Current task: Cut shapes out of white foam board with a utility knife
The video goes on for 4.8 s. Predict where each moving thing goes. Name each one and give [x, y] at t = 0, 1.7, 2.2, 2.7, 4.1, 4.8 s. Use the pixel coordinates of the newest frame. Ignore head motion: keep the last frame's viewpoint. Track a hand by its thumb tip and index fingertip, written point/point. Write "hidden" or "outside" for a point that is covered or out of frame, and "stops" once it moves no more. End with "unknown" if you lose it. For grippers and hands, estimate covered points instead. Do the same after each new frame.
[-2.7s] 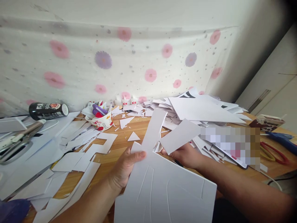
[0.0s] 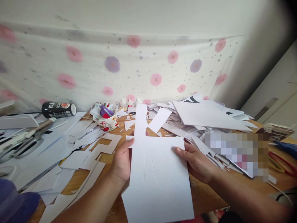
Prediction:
white foam board with cut prongs: [157, 166] [159, 176] [160, 177] [161, 176] [157, 181] [133, 140]
right hand: [176, 147]/[169, 146] [172, 153]/[167, 153] [173, 152]/[171, 154] [174, 152]/[170, 152] [171, 156]/[168, 156] [182, 148]/[179, 146]

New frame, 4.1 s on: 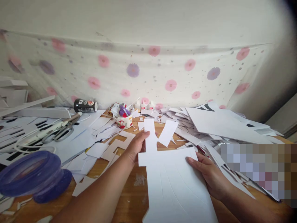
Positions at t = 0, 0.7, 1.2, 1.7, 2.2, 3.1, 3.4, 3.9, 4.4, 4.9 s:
white foam board with cut prongs: [172, 177] [146, 138] [132, 183] [143, 173] [144, 161] [144, 161] [144, 158] stops
black utility knife: hidden [198, 169] [198, 163] [231, 147] [216, 168] [206, 165] [206, 164] [208, 166] [211, 173] [214, 175]
left hand: [151, 130]/[155, 133] [146, 126]/[144, 128] [151, 161]/[138, 156] [156, 158]/[155, 149] [172, 196]/[177, 180] [172, 196]/[176, 187] [172, 198]/[177, 186] [172, 197]/[176, 187] [171, 197]/[178, 184] [170, 196]/[178, 183]
right hand: [186, 157]/[181, 157] [196, 152]/[192, 150] [195, 161]/[190, 160] [218, 152]/[213, 142] [209, 184]/[203, 177] [193, 188]/[186, 185] [193, 184]/[188, 182] [195, 185]/[191, 180] [197, 188]/[194, 183] [199, 189]/[197, 184]

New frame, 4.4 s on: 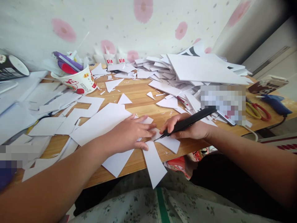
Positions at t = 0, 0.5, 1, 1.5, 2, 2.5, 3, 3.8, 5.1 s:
black utility knife: [188, 121] [191, 123] [200, 135] [208, 161] [234, 174] [213, 157] [213, 163] [222, 166] [219, 174]
right hand: [172, 138]/[169, 135] [174, 139]/[172, 135] [176, 144]/[172, 139] [175, 151]/[175, 148] [189, 158]/[190, 151] [175, 150]/[173, 144] [177, 152]/[175, 149] [181, 155]/[181, 150] [178, 161]/[175, 159]

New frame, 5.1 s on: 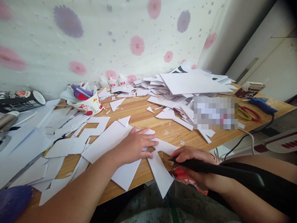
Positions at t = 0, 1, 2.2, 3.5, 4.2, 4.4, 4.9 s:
white foam board with cut prongs: [120, 140] [124, 145] [132, 153] [161, 142] [157, 147] [155, 150] [156, 150]
black utility knife: [214, 170] [238, 151] [259, 141] [183, 104] [189, 112] [191, 114] [189, 108]
left hand: [153, 157]/[159, 146] [163, 149]/[163, 153] [152, 143]/[156, 131] [120, 122]/[120, 125] [131, 143]/[131, 132] [129, 150]/[133, 134] [126, 142]/[133, 136]
right hand: [181, 166]/[178, 164] [203, 143]/[204, 139] [210, 149]/[214, 156] [168, 118]/[167, 113] unknown

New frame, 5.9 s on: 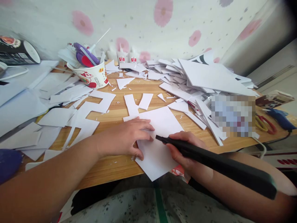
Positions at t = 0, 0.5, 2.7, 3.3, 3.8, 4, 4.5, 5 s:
black utility knife: [213, 162] [212, 166] hidden [208, 135] [206, 136] [206, 134] [208, 145] [218, 152]

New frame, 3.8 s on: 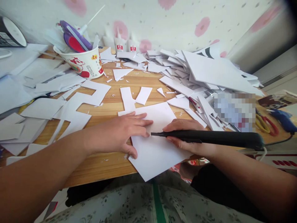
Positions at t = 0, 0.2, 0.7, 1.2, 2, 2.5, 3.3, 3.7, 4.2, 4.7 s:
black utility knife: [208, 138] [208, 135] [208, 147] [219, 155] [232, 163] [241, 163] [259, 164] [263, 167] [294, 142] [200, 115]
left hand: [137, 157]/[148, 138] [136, 157]/[148, 139] [136, 156]/[147, 139] [136, 156]/[149, 137] [135, 154]/[147, 136] [135, 154]/[148, 136] [136, 154]/[148, 136] [136, 155]/[148, 137] [142, 140]/[145, 131] [136, 137]/[133, 131]
right hand: [169, 139]/[164, 134] [169, 138]/[165, 133] [170, 143]/[165, 138] [179, 148]/[172, 142] [187, 153]/[182, 147] [193, 155]/[186, 151] [208, 160]/[202, 155] [213, 162]/[209, 157] [235, 153]/[235, 152] [192, 135]/[195, 135]

